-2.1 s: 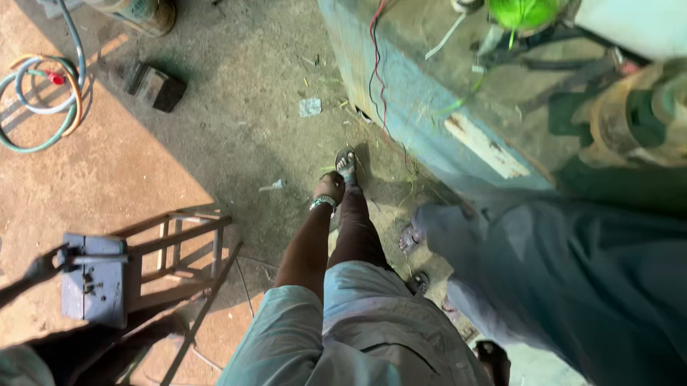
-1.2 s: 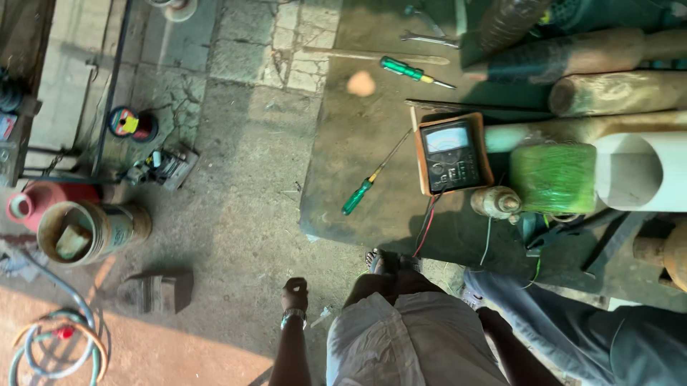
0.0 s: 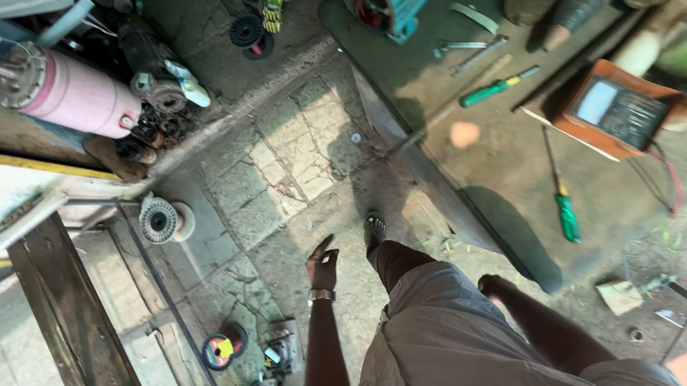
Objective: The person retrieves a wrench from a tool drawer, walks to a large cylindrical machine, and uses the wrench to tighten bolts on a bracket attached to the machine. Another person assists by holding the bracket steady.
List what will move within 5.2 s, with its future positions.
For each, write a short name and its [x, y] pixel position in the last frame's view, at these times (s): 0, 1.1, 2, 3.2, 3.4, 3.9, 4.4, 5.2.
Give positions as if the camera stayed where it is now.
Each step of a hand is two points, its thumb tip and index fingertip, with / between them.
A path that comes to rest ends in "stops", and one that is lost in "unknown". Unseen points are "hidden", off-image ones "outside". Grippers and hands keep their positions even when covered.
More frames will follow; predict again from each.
left hand: [339, 246]/[330, 232] [300, 40]/[305, 31] [364, 21]/[374, 31] outside outside outside outside outside
right hand: [471, 291]/[472, 288] [351, 122]/[356, 126] outside [364, 32]/[379, 30] [366, 27]/[381, 28] [368, 18]/[381, 17] [366, 34]/[380, 35] outside/[399, 6]

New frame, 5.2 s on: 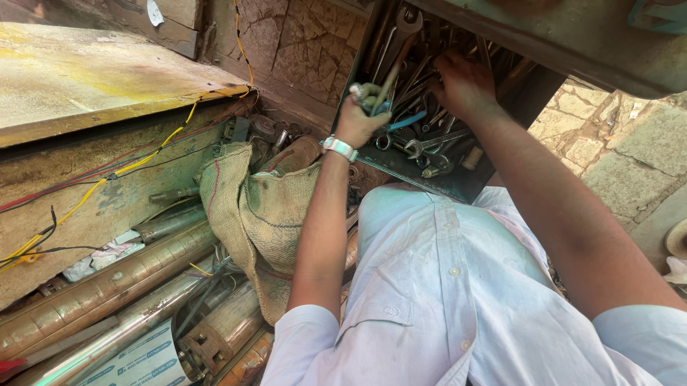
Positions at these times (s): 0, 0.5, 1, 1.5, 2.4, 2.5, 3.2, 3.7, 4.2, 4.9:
blue-handled pliers: [403, 118] [396, 125] [403, 123] [423, 127] [424, 130] [422, 120] [420, 119] [402, 105] [398, 108] [431, 123]
shiny offset ring spanner: [359, 93] [358, 98] [378, 90] [436, 94] [407, 107] [385, 98] [390, 101] [379, 122] [380, 129] [406, 108]
mottled silver open-end wrench: hidden [433, 117] [464, 119] [453, 141] [461, 138] [465, 136] [490, 112] [505, 112] [444, 108] [432, 120]
left hand: [389, 116]/[383, 98] [386, 124]/[380, 109] [402, 127]/[396, 110] [424, 136]/[416, 110] [423, 133]/[416, 120] [417, 126]/[409, 112] [425, 75]/[408, 72] [415, 91]/[403, 81] [402, 101]/[391, 86] [400, 97]/[397, 97]
right hand: [433, 82]/[439, 63] [455, 136]/[467, 134] [487, 149]/[496, 135] [461, 163]/[465, 169] [469, 156]/[464, 146] [478, 154]/[471, 143] [507, 145]/[503, 129] [506, 150]/[500, 137] [443, 143]/[440, 131] [409, 151]/[413, 125]

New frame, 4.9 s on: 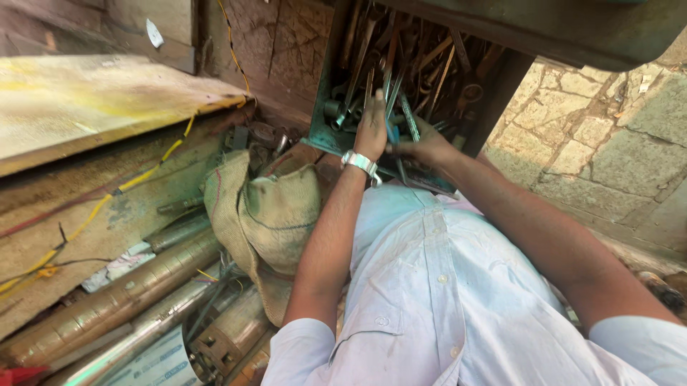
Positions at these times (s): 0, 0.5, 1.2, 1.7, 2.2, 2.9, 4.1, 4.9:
blue-handled pliers: [399, 123] [433, 116] [442, 93] [491, 182] [366, 174] [382, 113] [343, 111] [347, 113]
shiny offset ring spanner: [386, 107] [365, 121] [347, 162] [330, 130] [383, 117] [368, 72] [350, 76] [355, 76]
mottled silver open-end wrench: [410, 118] hidden hidden hidden hidden [384, 75] [363, 110] [366, 113]
large rusty open-end wrench: hidden hidden [426, 88] [537, 125] [343, 137] [363, 49] [338, 163] [342, 172]
left hand: [378, 97]/[378, 96] [368, 103]/[377, 115] [329, 178]/[327, 188] [319, 154]/[327, 167] [380, 137]/[388, 137] [368, 87]/[398, 95] [363, 125]/[359, 114] [368, 128]/[362, 121]
right hand: [388, 151]/[394, 124] [423, 140]/[422, 125] [416, 90]/[411, 90] [448, 170]/[462, 161] [369, 180]/[365, 163] [382, 134]/[392, 100] [440, 137]/[429, 125] [477, 165]/[472, 150]

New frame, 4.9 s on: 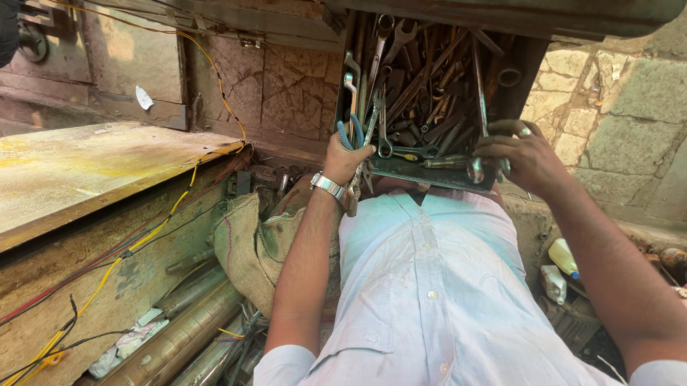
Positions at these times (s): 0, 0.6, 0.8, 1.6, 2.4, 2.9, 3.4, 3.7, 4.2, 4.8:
blue-handled pliers: [350, 137] [345, 138] [343, 138] [429, 127] hidden hidden hidden hidden hidden hidden
shiny offset ring spanner: [352, 102] [346, 100] [346, 99] [441, 104] [482, 110] hidden hidden hidden hidden hidden
mottled silver open-end wrench: [368, 134] [364, 139] [365, 141] [449, 138] hidden hidden hidden hidden hidden hidden
large dark open-end wrench: hidden [546, 131] [532, 127] hidden hidden hidden hidden hidden hidden hidden
large rusty open-end wrench: [353, 195] [347, 192] [348, 189] [405, 183] hidden hidden hidden hidden hidden hidden
L-shaped metal rod: [486, 42] [486, 42] [486, 42] hidden hidden hidden [409, 41] [416, 41] [435, 35] [444, 46]
left hand: [372, 148]/[364, 143] [369, 149]/[363, 135] [369, 150]/[362, 138] [450, 150]/[448, 128] [474, 158]/[468, 115] [374, 157]/[369, 145] [375, 157]/[369, 147] [384, 131]/[381, 118] [407, 60]/[418, 75] [418, 55]/[422, 67]
right hand: [484, 166]/[476, 152] [555, 117]/[545, 125] [543, 105]/[532, 115] [506, 136]/[508, 137] [500, 145]/[501, 142] [433, 45]/[455, 17] [421, 68]/[425, 53] [425, 68]/[430, 57] [431, 59]/[433, 46] [426, 53]/[428, 39]

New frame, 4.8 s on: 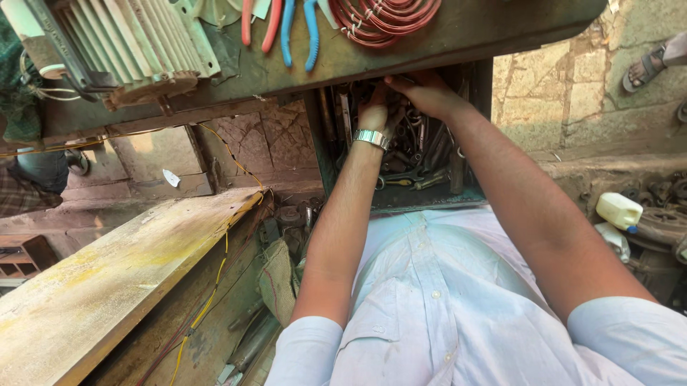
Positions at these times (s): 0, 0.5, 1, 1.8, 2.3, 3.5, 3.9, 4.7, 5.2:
blue-handled pliers: hidden hidden hidden hidden hidden hidden hidden [429, 162] [414, 166]
shiny offset ring spanner: hidden hidden hidden hidden [394, 164] [377, 158] [384, 152] [367, 157] [363, 160]
green toothbrush: hidden [377, 144] [378, 150] [379, 160] [395, 143] [384, 195] [391, 191] [376, 196] [373, 197]
L-shaped metal rod: [398, 79] [407, 82] [389, 83] [357, 96] hidden hidden hidden hidden hidden
left hand: [385, 78]/[394, 86] [375, 132]/[381, 145] [387, 173]/[387, 184] [381, 177]/[375, 181] [381, 164]/[374, 164] [378, 218]/[370, 208] [385, 214]/[378, 202] [375, 219]/[370, 204] [373, 219]/[369, 205]
right hand: [389, 80]/[389, 63] [425, 100]/[425, 76] [431, 98]/[430, 88] [409, 101]/[399, 92] [424, 139]/[411, 140] [444, 97]/[439, 65] [442, 88]/[448, 77] [440, 126]/[422, 134] [416, 175]/[408, 174]

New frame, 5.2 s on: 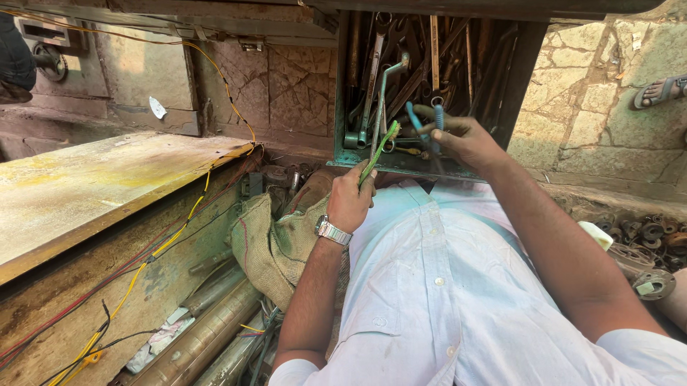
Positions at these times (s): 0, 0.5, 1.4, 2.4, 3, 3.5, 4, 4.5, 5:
blue-handled pliers: [428, 129] [416, 129] [408, 143] [414, 114] hidden hidden hidden hidden hidden
shiny offset ring spanner: [379, 109] [373, 107] [356, 111] hidden hidden hidden hidden hidden hidden
green toothbrush: [379, 151] [374, 151] [357, 154] [458, 99] [440, 124] [428, 141] [428, 141] [428, 141] hidden
left hand: [375, 173]/[373, 159] [370, 172]/[367, 160] [356, 173]/[357, 165] [454, 135]/[441, 108] [356, 187]/[354, 181] [373, 182]/[371, 176] [400, 130]/[381, 113] [395, 128]/[377, 111] [419, 126]/[399, 130]
right hand: [431, 135]/[421, 135] [426, 150]/[416, 126] [398, 158]/[408, 144] [476, 85]/[475, 70] [372, 112]/[366, 106] [431, 104]/[404, 110] [460, 112]/[429, 116] [457, 114]/[427, 119] [412, 85]/[390, 85]

